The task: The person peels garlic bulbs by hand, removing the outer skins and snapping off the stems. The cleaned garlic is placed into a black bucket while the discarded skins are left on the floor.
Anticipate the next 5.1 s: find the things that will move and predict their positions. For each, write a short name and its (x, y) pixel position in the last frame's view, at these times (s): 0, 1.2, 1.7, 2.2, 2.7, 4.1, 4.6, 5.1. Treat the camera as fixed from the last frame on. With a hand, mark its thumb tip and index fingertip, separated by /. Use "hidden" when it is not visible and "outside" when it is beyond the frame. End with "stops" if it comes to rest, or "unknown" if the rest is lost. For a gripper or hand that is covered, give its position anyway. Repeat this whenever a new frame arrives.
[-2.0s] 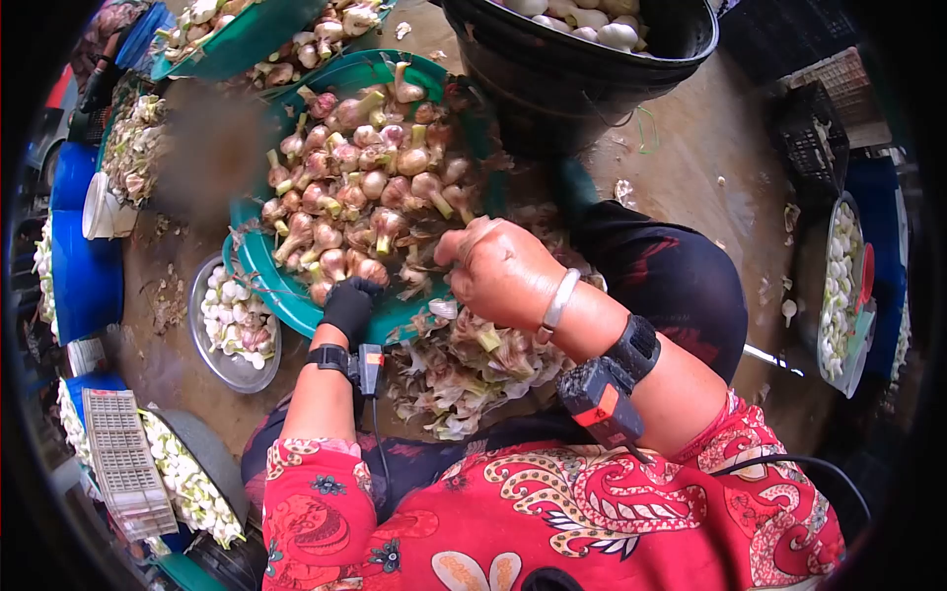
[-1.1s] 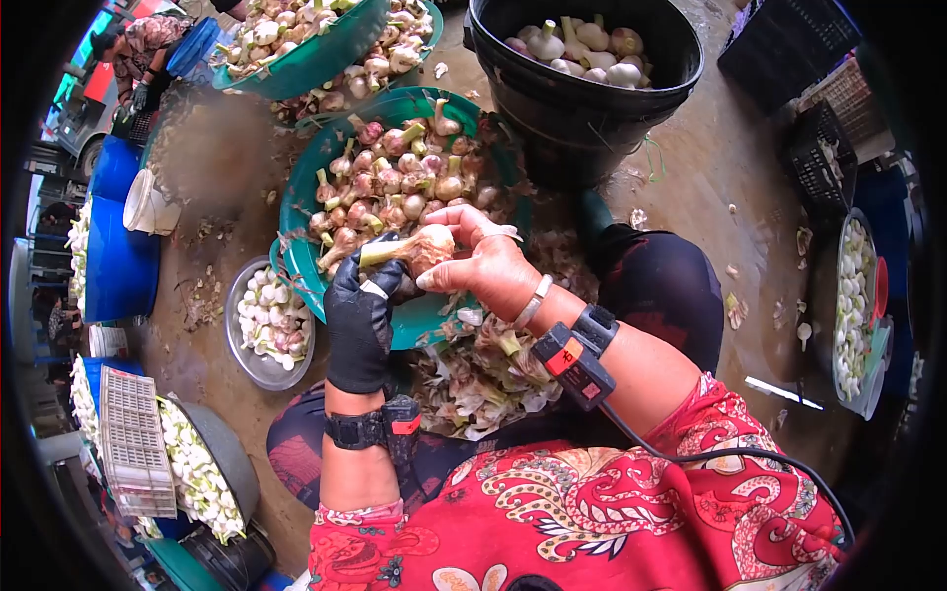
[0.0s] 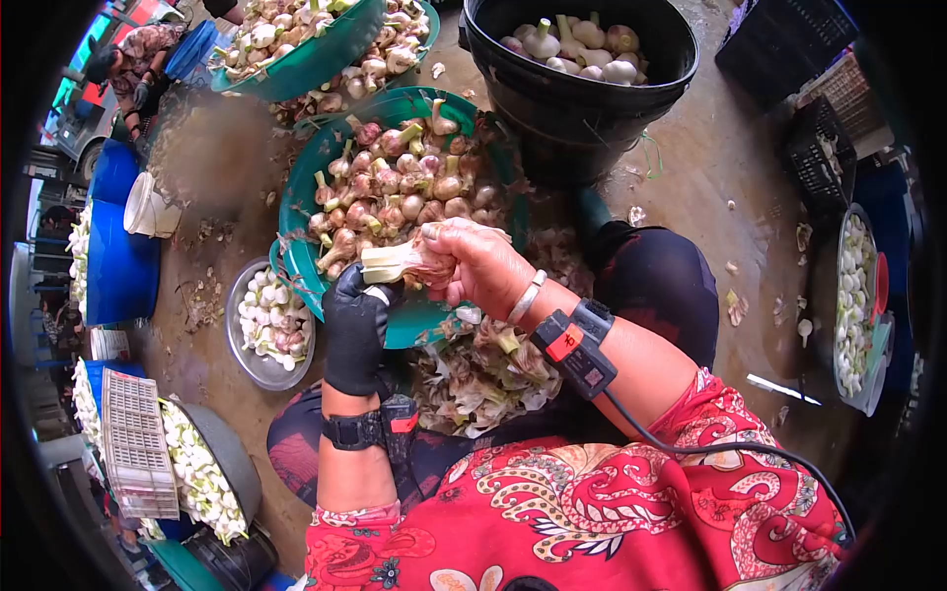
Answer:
large garlic bulb: (426, 259) (428, 260) (416, 275) (402, 276) (430, 261) (483, 197) (480, 198) (422, 256)
left hand: (392, 285)/(392, 260) (393, 290)/(399, 272) (407, 292)/(410, 275) (351, 306)/(354, 290) (397, 297)/(395, 266) (461, 331)/(448, 281) (514, 330)/(513, 326) (379, 263)/(416, 236)
right hand: (428, 248)/(423, 242) (424, 291)/(407, 233) (423, 265)/(412, 254) (463, 212)/(462, 217) (426, 287)/(405, 238) (485, 173)/(495, 161) (480, 184)/(482, 174) (426, 286)/(401, 238)

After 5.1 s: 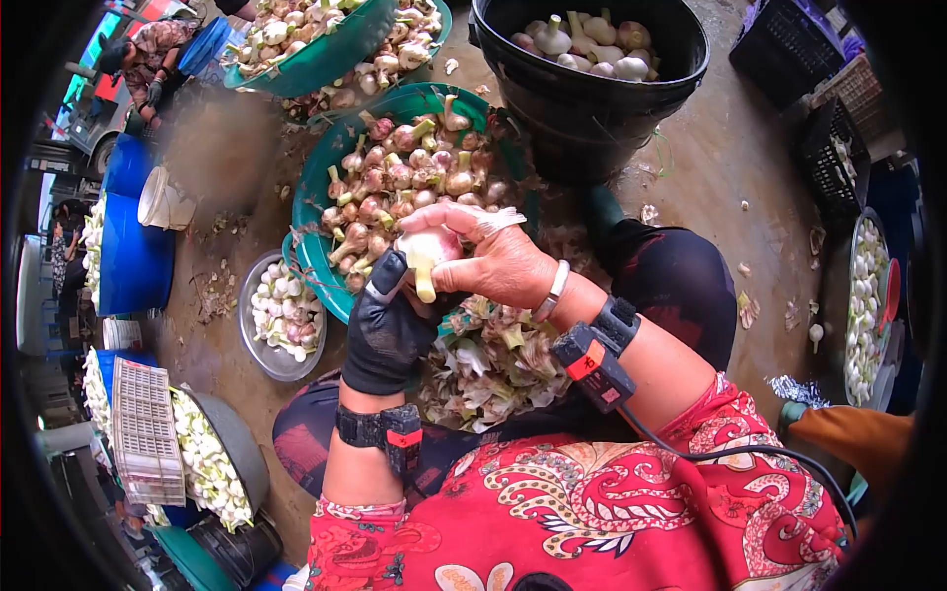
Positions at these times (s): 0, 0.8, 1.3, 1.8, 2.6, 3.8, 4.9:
large garlic bulb: (428, 251) (426, 266) (407, 285) (428, 307) (423, 259) (415, 254) (456, 271)
left hand: (385, 257)/(422, 231) (405, 279)/(435, 250) (410, 313)/(415, 256) (403, 298)/(430, 255) (413, 279)/(409, 236) (390, 270)/(407, 228) (442, 267)/(454, 235)
right hand: (431, 281)/(407, 233) (444, 246)/(452, 273) (477, 201)/(485, 218) (481, 182)/(473, 191) (457, 247)/(457, 240) (453, 249)/(453, 247) (447, 255)/(446, 253)

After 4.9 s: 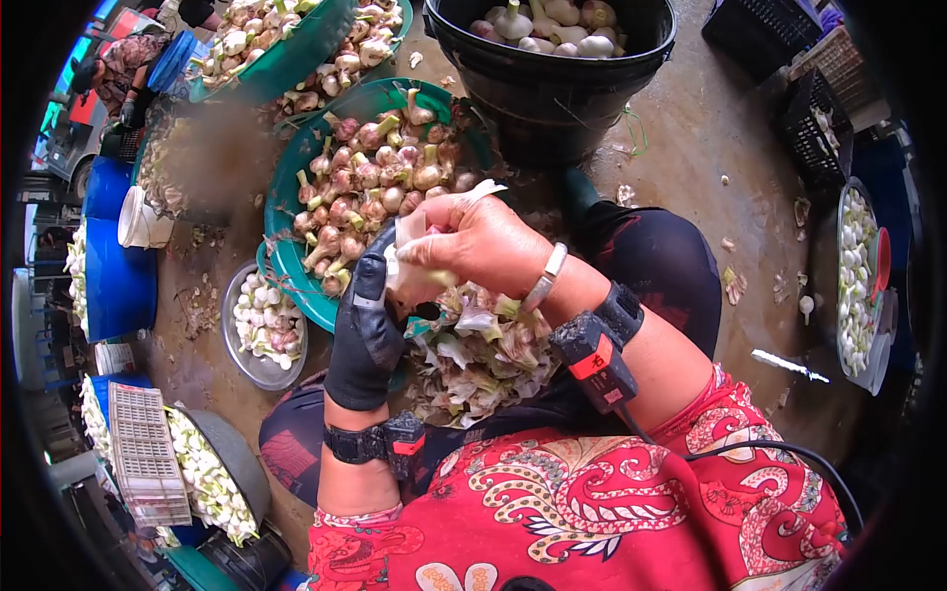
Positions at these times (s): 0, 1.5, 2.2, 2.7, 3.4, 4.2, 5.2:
large garlic bulb: (413, 272) (433, 195) (408, 241) (394, 248) (441, 187) (467, 216) (435, 41)
left hand: (395, 270)/(411, 234) (337, 286)/(357, 272) (403, 252)/(388, 205) (367, 253)/(376, 227) (443, 228)/(448, 211) (430, 242)/(423, 216) (385, 117)/(399, 80)
right hand: (402, 255)/(402, 254) (434, 210)/(405, 184) (407, 271)/(397, 205) (457, 260)/(441, 262) (465, 200)/(475, 199) (474, 174)/(466, 207) (514, 177)/(507, 179)

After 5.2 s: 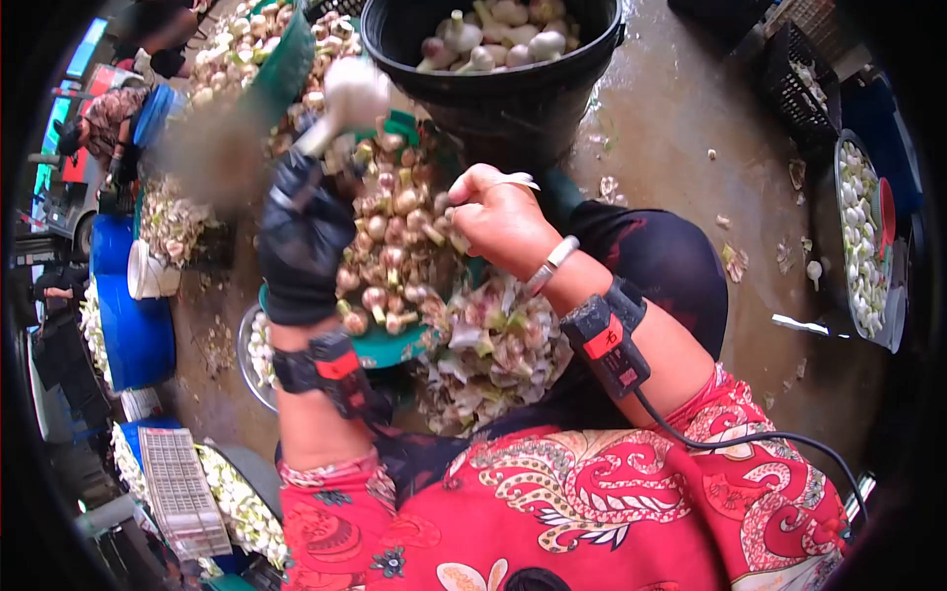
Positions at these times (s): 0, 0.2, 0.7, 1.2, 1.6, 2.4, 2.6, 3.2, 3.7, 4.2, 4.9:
small garlic bulb with green stem: (397, 321) (397, 321) (405, 297) (417, 266) (397, 294) (384, 290) (385, 293) (389, 353) (372, 290) (343, 291) (368, 308)
left hand: (323, 179)/(331, 139) (383, 235)/(384, 216) (443, 278)/(437, 268) (386, 285)/(388, 257) (349, 311)/(353, 286) (334, 310)/(342, 295) (339, 318)/(345, 299) (345, 321)/(343, 303) (320, 331)/(322, 305) (293, 321)/(293, 293) (312, 322)/(317, 301)
right hand: (462, 207)/(456, 209) (451, 248)/(439, 250) (444, 229)/(419, 214) (400, 286)/(396, 242) (377, 281)/(377, 294) (365, 329)/(348, 279) (359, 313)/(349, 282) (349, 325)/(359, 356) (353, 327)/(333, 289) (351, 301)/(348, 293) (349, 321)/(336, 307)

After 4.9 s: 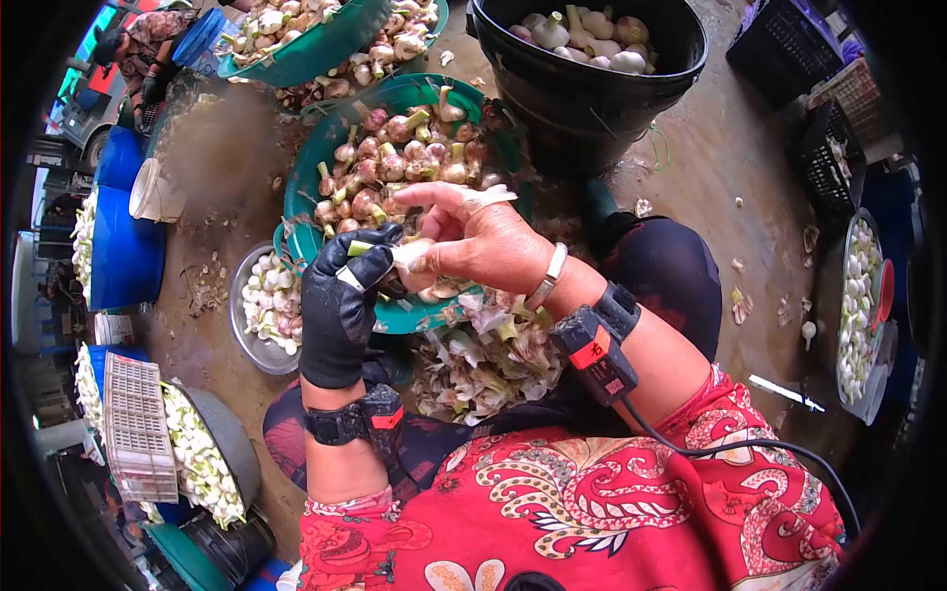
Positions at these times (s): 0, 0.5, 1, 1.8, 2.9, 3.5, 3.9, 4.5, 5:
small garlic bulb with green stem: (414, 263) (376, 239) (400, 235) (381, 275) hidden hidden hidden hidden hidden
pinkish garlic bulb with stem: hidden hidden hidden hidden hidden (444, 292) (421, 246) (426, 245) (422, 258)
left hand: (377, 253)/(385, 233) (357, 251)/(355, 221) (382, 255)/(373, 236) (365, 309)/(357, 285) (440, 289)/(433, 269) (441, 281)/(445, 279) (392, 246)/(406, 242) (382, 265)/(386, 249) (395, 271)/(401, 253)
right hand: (419, 261)/(408, 243) (454, 206)/(456, 209) (411, 238)/(417, 225) (439, 300)/(432, 308) (486, 247)/(482, 246) (483, 254)/(471, 229) (415, 266)/(410, 219) (424, 238)/(413, 218) (416, 262)/(406, 218)

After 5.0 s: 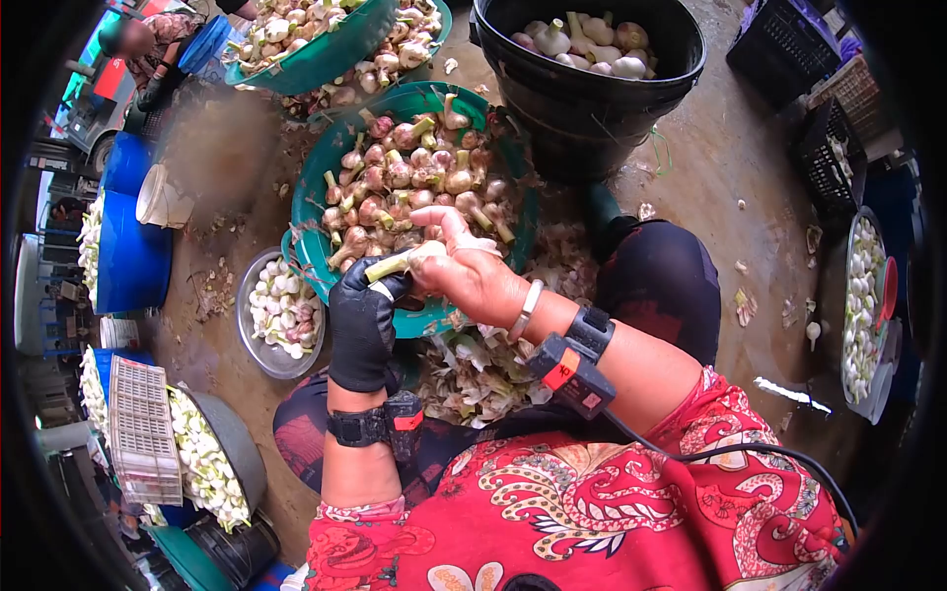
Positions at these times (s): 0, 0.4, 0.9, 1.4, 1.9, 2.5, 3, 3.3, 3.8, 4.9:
pinkish garlic bulb with stem: (429, 262) (432, 252) (421, 250) (415, 257) (414, 257) (399, 258) (422, 240) (422, 249) (429, 284) (394, 240)
left hand: (403, 274)/(409, 257) (396, 261)/(399, 238) (393, 265)/(402, 242) (400, 273)/(399, 250) (386, 268)/(385, 239) (363, 269)/(363, 239) (390, 284)/(384, 252) (391, 294)/(393, 286) (365, 280)/(367, 276) (405, 264)/(378, 211)
right hand: (423, 265)/(414, 222) (425, 253)/(419, 233) (410, 289)/(415, 222) (410, 289)/(405, 225) (410, 261)/(403, 235) (424, 280)/(410, 247) (425, 262)/(411, 212) (423, 268)/(405, 225) (444, 298)/(407, 266) (419, 245)/(411, 223)

